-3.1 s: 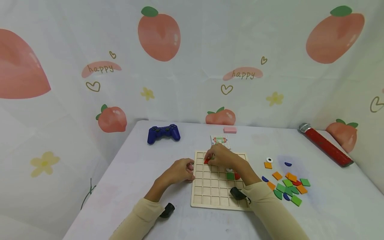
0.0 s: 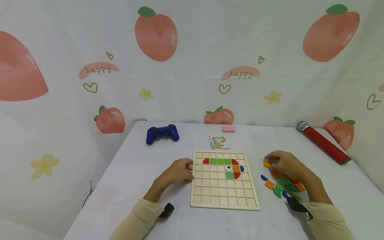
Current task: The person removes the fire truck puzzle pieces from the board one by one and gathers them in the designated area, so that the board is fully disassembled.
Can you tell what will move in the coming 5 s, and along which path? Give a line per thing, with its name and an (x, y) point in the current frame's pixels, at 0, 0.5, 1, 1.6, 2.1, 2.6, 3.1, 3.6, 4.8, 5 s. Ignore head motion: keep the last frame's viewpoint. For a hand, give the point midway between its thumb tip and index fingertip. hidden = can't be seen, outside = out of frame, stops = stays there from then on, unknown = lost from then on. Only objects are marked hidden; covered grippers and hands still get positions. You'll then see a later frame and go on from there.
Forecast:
orange square puzzle piece: (266, 163) (266, 163) (259, 162) (245, 165) (228, 166) (216, 166) (208, 168) stops
right hand: (266, 166) (266, 167) (259, 166) (243, 167) (226, 167) (214, 169) (206, 170) (205, 169) (213, 167) (222, 166)

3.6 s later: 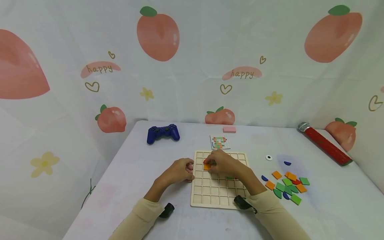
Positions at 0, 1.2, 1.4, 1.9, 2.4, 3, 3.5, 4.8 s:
blue semicircle puzzle piece: (265, 178) (265, 178) (265, 178) (265, 178) (265, 178) (263, 175) (264, 174) (237, 166)
right hand: (205, 169) (214, 167) (223, 166) (243, 169) (256, 175) (258, 177) (260, 177) (234, 167)

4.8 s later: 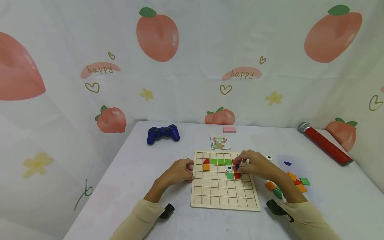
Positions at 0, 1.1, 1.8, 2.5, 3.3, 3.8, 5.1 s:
blue semicircle puzzle piece: (237, 167) (204, 167) (201, 167) stops
right hand: (234, 167) (202, 168) (197, 168) (197, 169) (213, 162) (236, 159) (268, 159)

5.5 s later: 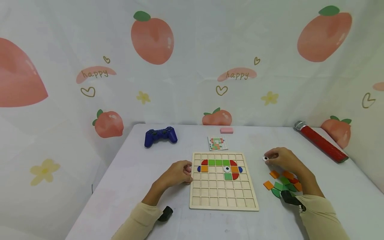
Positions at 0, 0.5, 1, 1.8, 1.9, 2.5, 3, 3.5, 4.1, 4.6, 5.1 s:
white round eye puzzle piece: (266, 158) (265, 159) (261, 159) (240, 161) (237, 162) (218, 165) (212, 167) stops
right hand: (265, 161) (265, 162) (261, 162) (237, 163) (234, 164) (217, 167) (209, 170) (209, 171) (209, 171) (214, 169) (234, 171)

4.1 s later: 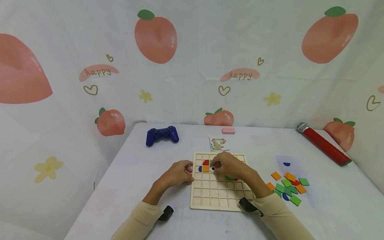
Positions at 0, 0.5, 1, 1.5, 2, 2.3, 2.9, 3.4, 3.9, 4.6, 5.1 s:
red quarter-circle puzzle piece: (296, 183) (296, 183) (296, 183) hidden hidden hidden hidden (299, 178) (299, 178) (300, 177) (286, 174)
right hand: (210, 171) (215, 170) (236, 172) (264, 176) (284, 178) (292, 178) (294, 179) (298, 181) (298, 181) (300, 181) (285, 176)

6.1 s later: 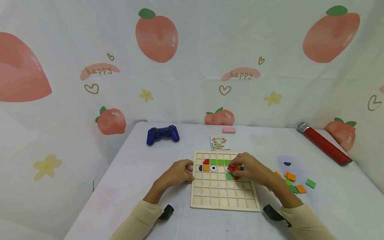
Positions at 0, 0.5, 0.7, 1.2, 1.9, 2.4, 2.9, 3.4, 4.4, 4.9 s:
red quarter-circle puzzle piece: (232, 169) (216, 171) (212, 172) (207, 174) stops
right hand: (229, 172) (214, 175) (210, 176) (205, 177) (205, 178) (205, 177) (209, 176) (226, 174) (278, 179) (285, 179)

